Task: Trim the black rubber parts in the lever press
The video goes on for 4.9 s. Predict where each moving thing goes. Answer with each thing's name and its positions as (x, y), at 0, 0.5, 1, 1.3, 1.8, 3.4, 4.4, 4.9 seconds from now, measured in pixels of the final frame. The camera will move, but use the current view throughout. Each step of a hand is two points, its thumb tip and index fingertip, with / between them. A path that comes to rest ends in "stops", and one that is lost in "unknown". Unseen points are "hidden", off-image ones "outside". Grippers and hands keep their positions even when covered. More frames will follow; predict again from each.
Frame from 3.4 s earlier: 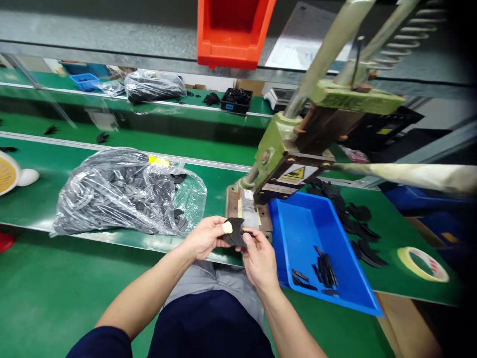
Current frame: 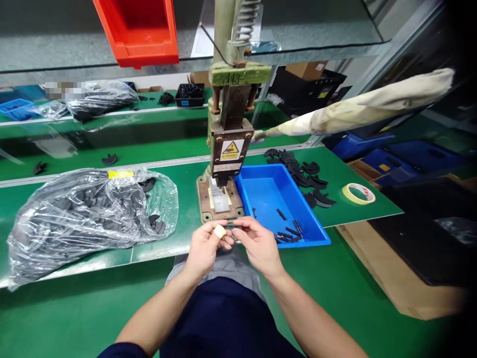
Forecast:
tape-wrapped press lever: (356, 110) (356, 110) (356, 110) (356, 110) (356, 110) (279, 181) stops
small black strip: (230, 228) (227, 229) (222, 220) (220, 220) (222, 236) hidden hidden hidden
left hand: (226, 227)/(227, 222) (221, 226)/(223, 224) (216, 220)/(220, 218) (213, 225)/(217, 221) (212, 234)/(220, 230) (208, 198)/(217, 195) (145, 226)/(143, 217) (122, 193)/(119, 191)
right hand: (234, 230)/(232, 225) (230, 230)/(229, 225) (222, 223)/(223, 219) (218, 220)/(220, 220) (223, 230)/(220, 233) (295, 225)/(286, 225) (289, 226)/(290, 228) unknown

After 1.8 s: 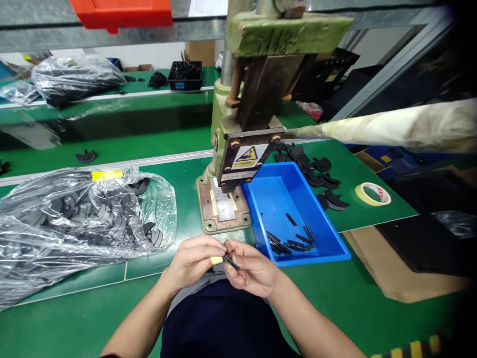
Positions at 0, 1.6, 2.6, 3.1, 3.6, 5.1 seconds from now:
tape-wrapped press lever: (395, 127) (305, 196) (299, 194) stops
left hand: (219, 259)/(229, 256) (209, 204)/(220, 200) (138, 238)/(135, 227) (108, 201)/(104, 197) (128, 194)/(117, 194) (131, 197)/(132, 192)
right hand: (233, 257)/(227, 253) (346, 278)/(328, 271) (328, 267)/(322, 261) unknown

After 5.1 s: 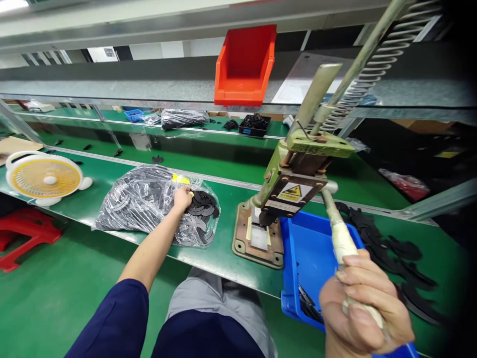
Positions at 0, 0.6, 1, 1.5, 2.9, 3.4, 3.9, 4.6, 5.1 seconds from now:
tape-wrapped press lever: (343, 242) (341, 243) (344, 243) (348, 242) (353, 241) (357, 243) (356, 241) (346, 244) (343, 244)
curved black rubber part: hidden (202, 199) (215, 214) (212, 211) (251, 223) (249, 223) (251, 217) (247, 222) (247, 222)
left hand: (190, 194)/(191, 191) (199, 192)/(201, 190) (220, 210)/(216, 205) (213, 198)/(221, 205) (260, 223)/(248, 219) (252, 224)/(248, 220) (252, 225)/(248, 219) (220, 206)/(221, 205) (210, 241)/(211, 235)
right hand: (345, 302)/(345, 296) (347, 303)/(345, 296) (348, 302)/(347, 296) (346, 301)/(348, 295) (353, 301)/(353, 300) (354, 305)/(358, 305) (353, 304)/(355, 303) (349, 301)/(354, 308) (348, 300)/(353, 308)

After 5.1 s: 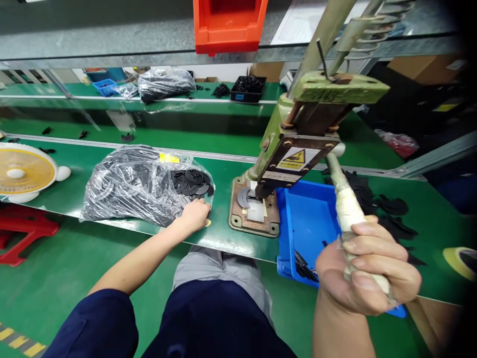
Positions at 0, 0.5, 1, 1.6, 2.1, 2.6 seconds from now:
tape-wrapped press lever: (349, 211) (355, 210) stops
curved black rubber part: hidden hidden (219, 209) (219, 209) (218, 212) (215, 222)
left hand: (205, 219)/(205, 213) (214, 215)/(220, 215) (209, 201)/(213, 197) (210, 195)/(214, 191) (218, 215)/(224, 209) (212, 252)/(220, 227)

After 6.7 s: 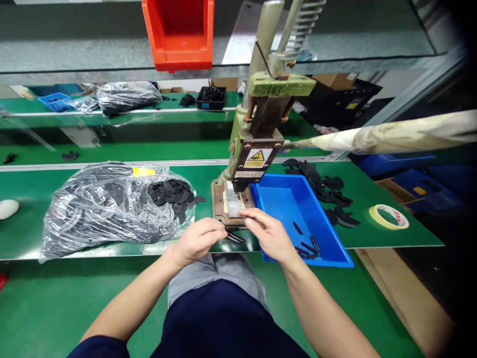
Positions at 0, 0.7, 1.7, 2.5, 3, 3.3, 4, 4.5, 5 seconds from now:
curved black rubber part: (233, 236) (226, 246) (183, 161) (143, 150) (150, 151) stops
small black strip: hidden hidden hidden hidden (251, 227) (246, 243) (239, 247) (241, 242) (242, 256)
left hand: (217, 237)/(228, 240) (223, 259)/(227, 260) (184, 164)/(177, 160) (148, 152)/(143, 149) (231, 217)/(240, 210) (237, 242)/(247, 243) (229, 249)/(236, 247) (229, 248)/(236, 244) (232, 252)/(242, 246)
right hand: (246, 222)/(238, 215) (227, 247)/(222, 246) (283, 249)/(275, 239) unknown

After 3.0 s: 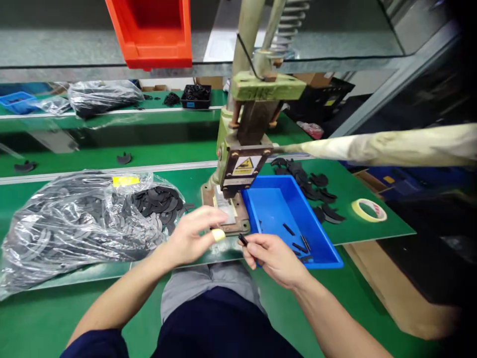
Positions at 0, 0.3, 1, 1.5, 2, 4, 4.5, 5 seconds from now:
tape-wrapped press lever: (384, 148) (384, 148) (384, 148) (384, 148) (384, 148) hidden (293, 206) (299, 206)
small black strip: (243, 240) (239, 259) (232, 262) (234, 256) (236, 273) hidden hidden hidden
left hand: (222, 233)/(230, 224) (230, 260)/(240, 261) (222, 265)/(229, 263) (221, 263)/(228, 260) (225, 270)/(235, 263) (215, 208)/(224, 204) (214, 210)/(224, 207) (182, 215)/(185, 210)
right hand: (244, 243)/(245, 255) (244, 260)/(237, 266) (238, 267)/(236, 262) (233, 259)/(231, 255) (236, 264)/(234, 264) unknown

